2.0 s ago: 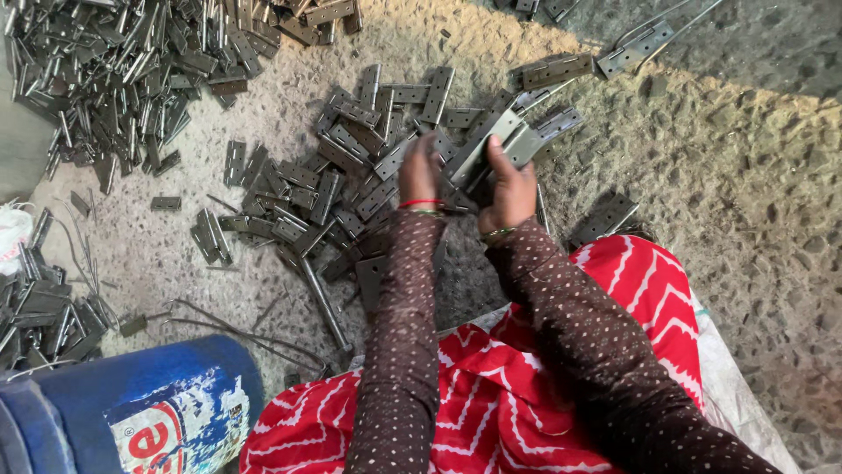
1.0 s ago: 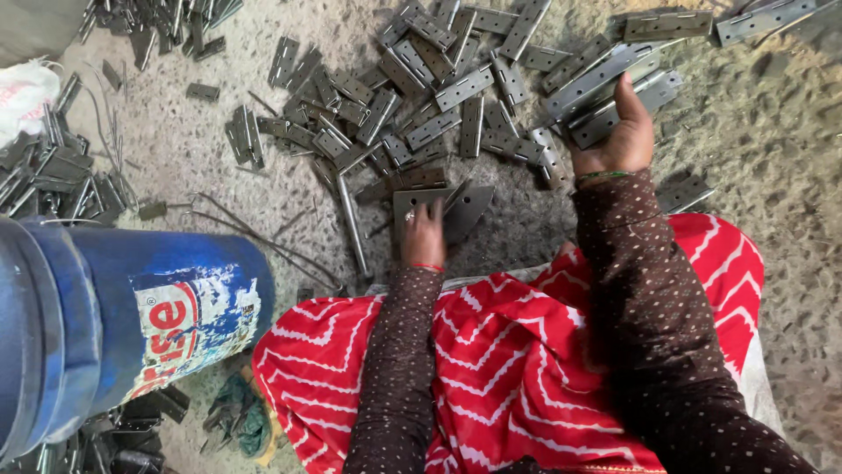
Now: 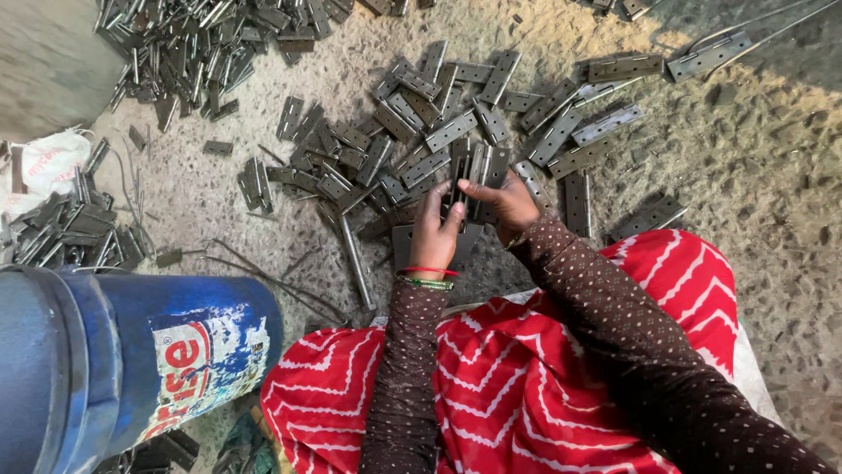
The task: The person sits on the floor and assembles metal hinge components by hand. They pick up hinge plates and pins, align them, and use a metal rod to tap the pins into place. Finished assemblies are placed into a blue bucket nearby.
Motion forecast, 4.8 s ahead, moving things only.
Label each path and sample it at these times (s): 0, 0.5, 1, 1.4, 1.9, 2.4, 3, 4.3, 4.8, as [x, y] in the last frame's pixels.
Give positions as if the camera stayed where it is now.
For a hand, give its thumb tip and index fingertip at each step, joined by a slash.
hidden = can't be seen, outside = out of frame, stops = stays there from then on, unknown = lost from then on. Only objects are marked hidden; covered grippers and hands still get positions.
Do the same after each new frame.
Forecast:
stack of steel hinges: [479, 178] [471, 188] [472, 183] [466, 184] [476, 168] [678, 99] [646, 98] [657, 108] [608, 124]
steel hinge: [458, 178] [447, 203] hidden hidden hidden hidden hidden hidden hidden
steel hinge: [550, 107] [550, 107] [550, 107] [550, 107] [550, 107] [567, 104] [524, 87] hidden hidden
steel hinge: [522, 101] [522, 101] [522, 101] [522, 101] [522, 101] [522, 101] [522, 101] [551, 101] [445, 188]
left hand: [459, 202]/[449, 181] [437, 204]/[437, 194] [454, 199]/[449, 178] [440, 188]/[435, 175] [452, 157]/[445, 145] [555, 117]/[554, 102] [521, 108]/[509, 89] [533, 102]/[543, 89] [438, 232]/[450, 195]
right hand: [465, 185]/[471, 167] [458, 194]/[458, 180] [464, 182]/[463, 177] [470, 177]/[468, 176] [489, 162]/[482, 154] [725, 88]/[702, 75] [680, 79]/[659, 69] [691, 93]/[682, 88] [637, 101]/[625, 96]

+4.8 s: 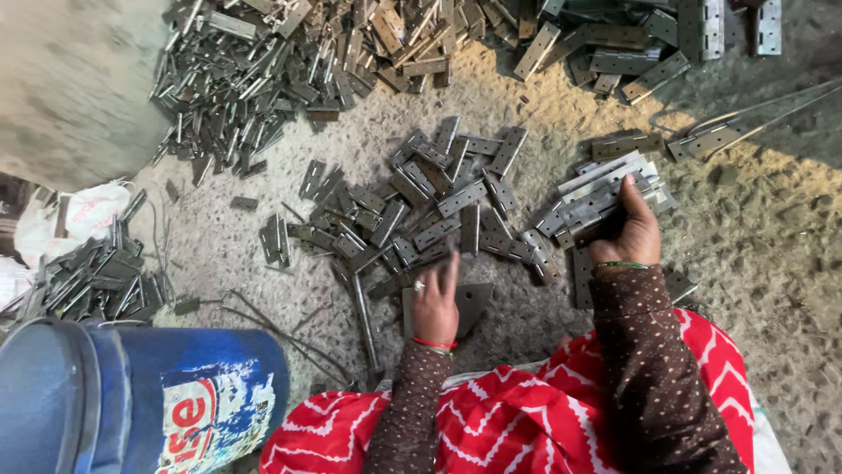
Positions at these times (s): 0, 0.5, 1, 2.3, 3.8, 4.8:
stack of steel hinges: [605, 198] [513, 240] [494, 253] [484, 250] [682, 193] [562, 211]
steel hinge: [450, 248] [444, 245] [466, 229] [473, 239] hidden hidden
steel hinge: [611, 191] [611, 191] [611, 191] [611, 191] [477, 233] [443, 277]
left hand: [442, 289]/[454, 254] [449, 267]/[432, 244] [485, 262]/[473, 230] [454, 247]/[447, 247] [461, 256]/[463, 237] [445, 293]/[434, 277]
right hand: [632, 178]/[621, 172] [514, 225]/[509, 226] [489, 243]/[487, 236] [482, 247]/[488, 226] [744, 200]/[722, 165] [598, 197]/[578, 184]

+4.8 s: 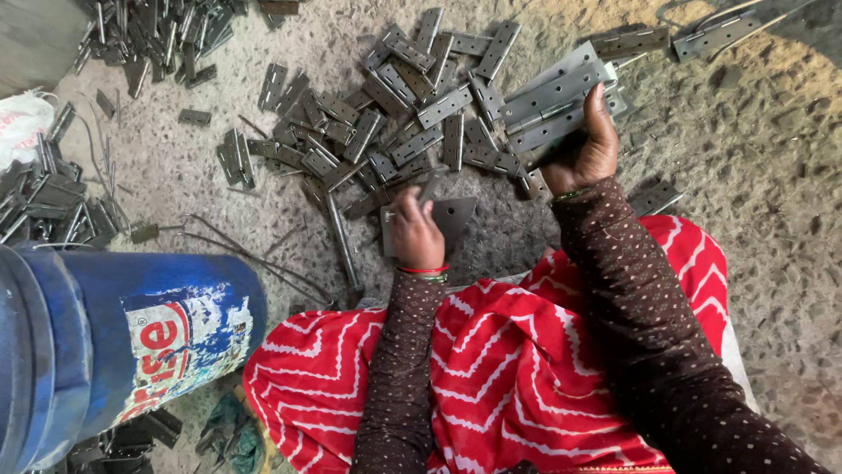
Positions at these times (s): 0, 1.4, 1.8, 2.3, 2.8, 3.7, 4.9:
stack of steel hinges: [559, 105] [474, 168] [479, 156] [473, 166] [651, 85] [679, 80] [508, 145]
steel hinge: [425, 190] [454, 154] [470, 147] [473, 149] hidden hidden hidden
steel hinge: [565, 110] [565, 110] [565, 110] [565, 110] [557, 123] [511, 82] [500, 139]
left hand: [426, 208]/[415, 190] [442, 163]/[437, 151] [462, 168]/[440, 139] [446, 150]/[431, 135] [552, 136]/[548, 124] [483, 120]/[479, 93] [499, 162]/[475, 125]
right hand: [602, 85]/[579, 72] [476, 163]/[468, 149] [479, 158]/[474, 147] [479, 169]/[477, 142] [704, 75]/[683, 61] [745, 71]/[718, 61] [505, 139]/[493, 133]

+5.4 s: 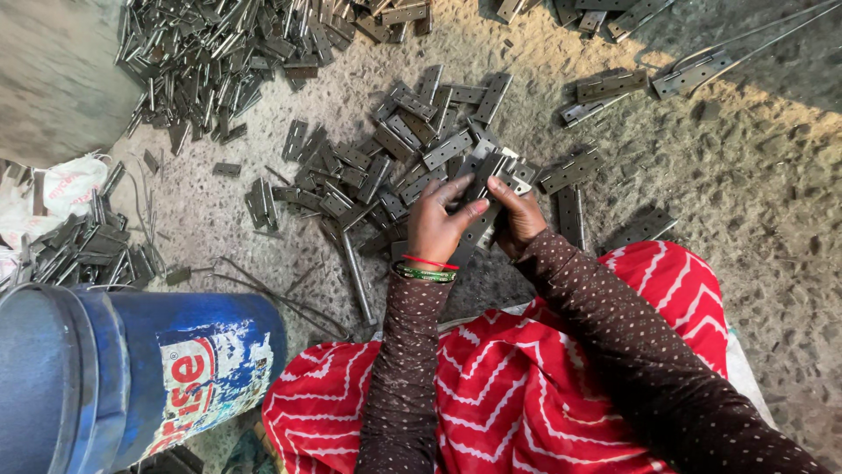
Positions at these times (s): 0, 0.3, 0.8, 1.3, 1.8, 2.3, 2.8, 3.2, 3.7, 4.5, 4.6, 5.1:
stack of steel hinges: [495, 190] [489, 192] [489, 189] [485, 184] [496, 163] [661, 125] [660, 123] [660, 122] [597, 149] [570, 143] [627, 139] [723, 151]
steel hinge: [484, 179] [477, 177] [482, 173] [478, 168] [497, 150] hidden hidden hidden hidden hidden hidden hidden
steel hinge: [571, 171] [571, 171] [571, 171] [571, 171] [571, 171] [586, 174] [582, 168] [468, 168] [469, 240] [567, 138] hidden hidden
steel hinge: [570, 217] [570, 217] [570, 217] [570, 217] [570, 217] [570, 217] [570, 217] [570, 217] [570, 217] [570, 217] [570, 217] [606, 225]
left hand: [486, 205]/[470, 177] [467, 188]/[462, 173] [466, 186]/[459, 177] [460, 176]/[453, 161] [441, 164]/[444, 160] [586, 186]/[584, 179] [575, 182]/[579, 172] [460, 204]/[451, 183] [470, 254]/[453, 230] [508, 169]/[496, 140] [520, 179]/[511, 160] [596, 238]/[590, 215]
right hand: [493, 181]/[485, 171] [493, 182]/[486, 177] [489, 184]/[487, 174] [489, 186]/[487, 171] [515, 163]/[513, 151] [704, 121]/[683, 102] [712, 116]/[689, 95] [710, 113]/[687, 90] [632, 131]/[621, 124] [628, 142]/[598, 122] [685, 139]/[657, 113] [787, 154]/[778, 112]

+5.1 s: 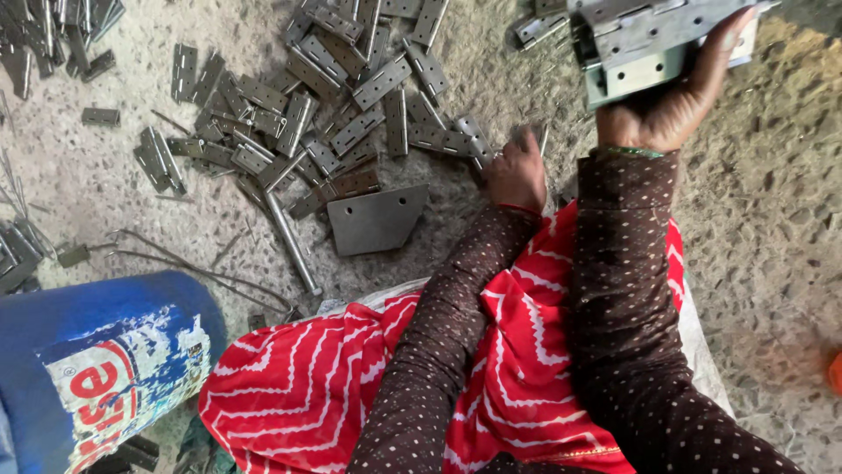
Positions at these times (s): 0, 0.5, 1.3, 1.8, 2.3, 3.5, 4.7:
stack of steel hinges: [664, 42] outside outside outside outside outside outside
steel hinge: [537, 145] [547, 104] [419, 163] [395, 144] [349, 136] hidden hidden
left hand: [528, 159]/[519, 134] [542, 131]/[549, 100] [394, 172]/[381, 141] [383, 162]/[369, 127] [365, 155]/[335, 139] [379, 155]/[377, 153] [369, 159]/[342, 142]
right hand: [736, 41]/outside outside outside outside outside outside outside

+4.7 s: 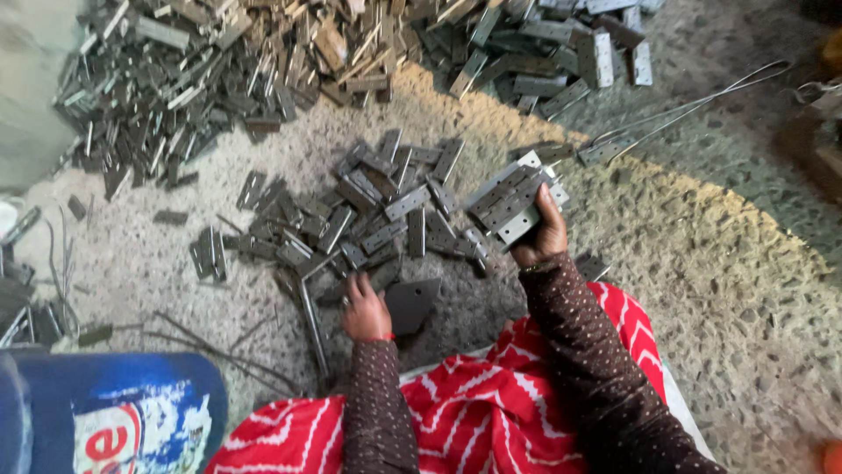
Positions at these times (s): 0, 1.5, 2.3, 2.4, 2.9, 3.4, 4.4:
stack of steel hinges: [517, 200] [396, 300] [399, 302] stops
thick metal rod: [314, 332] [275, 337] [169, 427] outside [54, 462] [31, 471] [76, 450]
left hand: [381, 293]/[363, 277] [330, 334]/[329, 335] [351, 353]/[336, 324] [315, 370]/[287, 350] [331, 359]/[302, 340] [328, 365]/[296, 349] [336, 368]/[309, 352]
right hand: [543, 191]/[528, 179] [391, 325]/[398, 283] [391, 324]/[392, 284] [395, 325]/[397, 286] [401, 316]/[401, 286] stops

